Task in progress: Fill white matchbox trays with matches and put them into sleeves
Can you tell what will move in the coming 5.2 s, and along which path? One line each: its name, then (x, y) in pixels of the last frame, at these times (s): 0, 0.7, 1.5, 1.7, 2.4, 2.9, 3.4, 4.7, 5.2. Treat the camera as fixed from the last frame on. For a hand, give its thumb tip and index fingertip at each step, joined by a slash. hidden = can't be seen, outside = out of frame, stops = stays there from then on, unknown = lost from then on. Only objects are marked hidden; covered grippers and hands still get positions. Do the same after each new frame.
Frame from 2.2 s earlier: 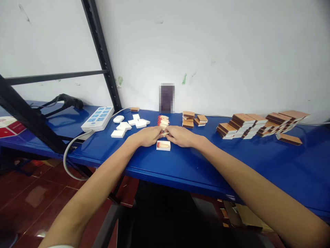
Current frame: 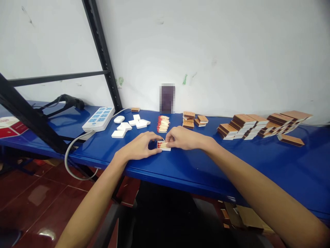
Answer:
left hand: (162, 150)/(164, 141) (162, 151)/(163, 146) (162, 152)/(157, 144) (161, 152)/(159, 145) (161, 152)/(160, 147) (161, 152)/(159, 149) (161, 152)/(161, 148) (159, 131)/(160, 131) (160, 131)/(159, 132)
right hand: (168, 146)/(169, 148) (167, 140)/(170, 142) (164, 142)/(166, 145) (165, 134)/(167, 138) (168, 132)/(166, 131) (165, 133)/(165, 135) stops

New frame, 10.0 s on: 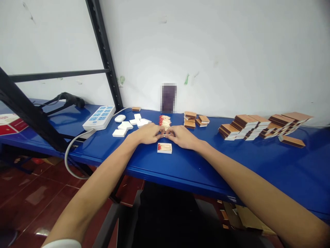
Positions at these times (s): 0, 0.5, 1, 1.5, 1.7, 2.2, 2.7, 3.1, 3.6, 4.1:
small bunch of red-tipped matches: (164, 134) (165, 133) (165, 132) (162, 145) (163, 146) (163, 146) (163, 148) (164, 147) (163, 148) hidden
left hand: (163, 136)/(161, 136) (166, 135)/(165, 135) (164, 134)/(161, 136) (159, 139)/(158, 143) (158, 141)/(159, 140) (159, 152)/(161, 147) (159, 153)/(165, 147) stops
right hand: (166, 136)/(167, 138) (167, 134)/(168, 137) (168, 134)/(168, 137) (168, 148)/(170, 151) (168, 148)/(169, 150) (167, 149)/(170, 151) (167, 150)/(168, 150) (165, 151)/(168, 151) (166, 150)/(169, 151) (164, 147)/(166, 148)

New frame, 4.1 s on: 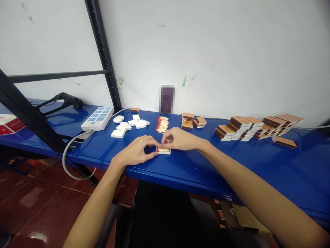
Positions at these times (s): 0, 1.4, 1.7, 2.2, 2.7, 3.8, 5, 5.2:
white matchbox tray with matches: (163, 150) (163, 147) (161, 144) (159, 143) (160, 145) (159, 144) (155, 148) hidden
orange matchbox sleeve: hidden hidden hidden (171, 144) (171, 141) (170, 140) (161, 146) (161, 147)
left hand: (158, 153)/(163, 149) (158, 151)/(163, 141) (156, 148)/(160, 136) (155, 148)/(159, 136) (155, 149)/(160, 139) (153, 148)/(159, 139) (158, 152)/(158, 142) (159, 153)/(156, 142)
right hand: (162, 148)/(164, 149) (184, 127)/(182, 125) (180, 131)/(179, 125) (171, 151)/(164, 139) (169, 149)/(163, 138) (169, 147)/(164, 140) (161, 153)/(157, 145) (160, 155)/(155, 147)

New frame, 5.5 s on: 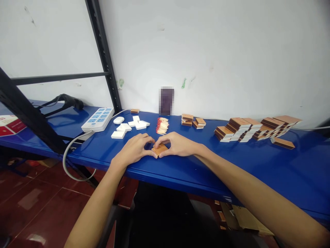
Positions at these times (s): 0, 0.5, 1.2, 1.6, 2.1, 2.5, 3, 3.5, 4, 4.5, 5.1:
orange matchbox sleeve: (160, 149) (194, 125) (223, 126) (227, 127) stops
empty white matchbox tray: (141, 124) (141, 124) (141, 124) (141, 124) (141, 124) (141, 124) (143, 126) (141, 128) (163, 155) stops
orange matchbox sleeve: (187, 116) (187, 116) (187, 116) (187, 116) (187, 116) (187, 116) (185, 117) (185, 117) (187, 126) (190, 137) (190, 137)
left hand: (159, 154)/(155, 146) (157, 149)/(155, 144) (141, 138)/(142, 132) (141, 137)/(142, 132) (141, 138)/(143, 133) (140, 137)/(144, 131) (143, 128)/(147, 125) (144, 129)/(146, 126) (166, 150)/(169, 152) (155, 122)/(152, 124) (155, 130)/(148, 136)
right hand: (159, 158)/(154, 151) (191, 130)/(186, 123) (218, 128)/(223, 126) (220, 134)/(209, 126) (220, 136)/(213, 134) (219, 138)/(204, 130) (182, 117)/(182, 118) (184, 119)/(181, 114) (181, 138)/(174, 131) (163, 135)/(162, 135) (165, 135)/(162, 137)

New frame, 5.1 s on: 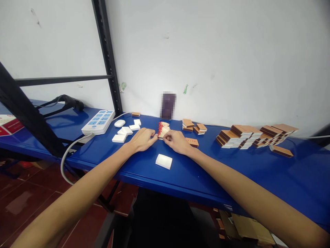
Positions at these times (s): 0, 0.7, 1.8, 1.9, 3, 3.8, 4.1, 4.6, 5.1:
left hand: (157, 135)/(149, 140) (157, 131)/(159, 132) (150, 129)/(154, 131) (150, 130)/(154, 131) (152, 135)/(155, 135) (152, 136)/(156, 136) (157, 131)/(158, 130) (157, 134)/(157, 135) (156, 137)/(158, 138)

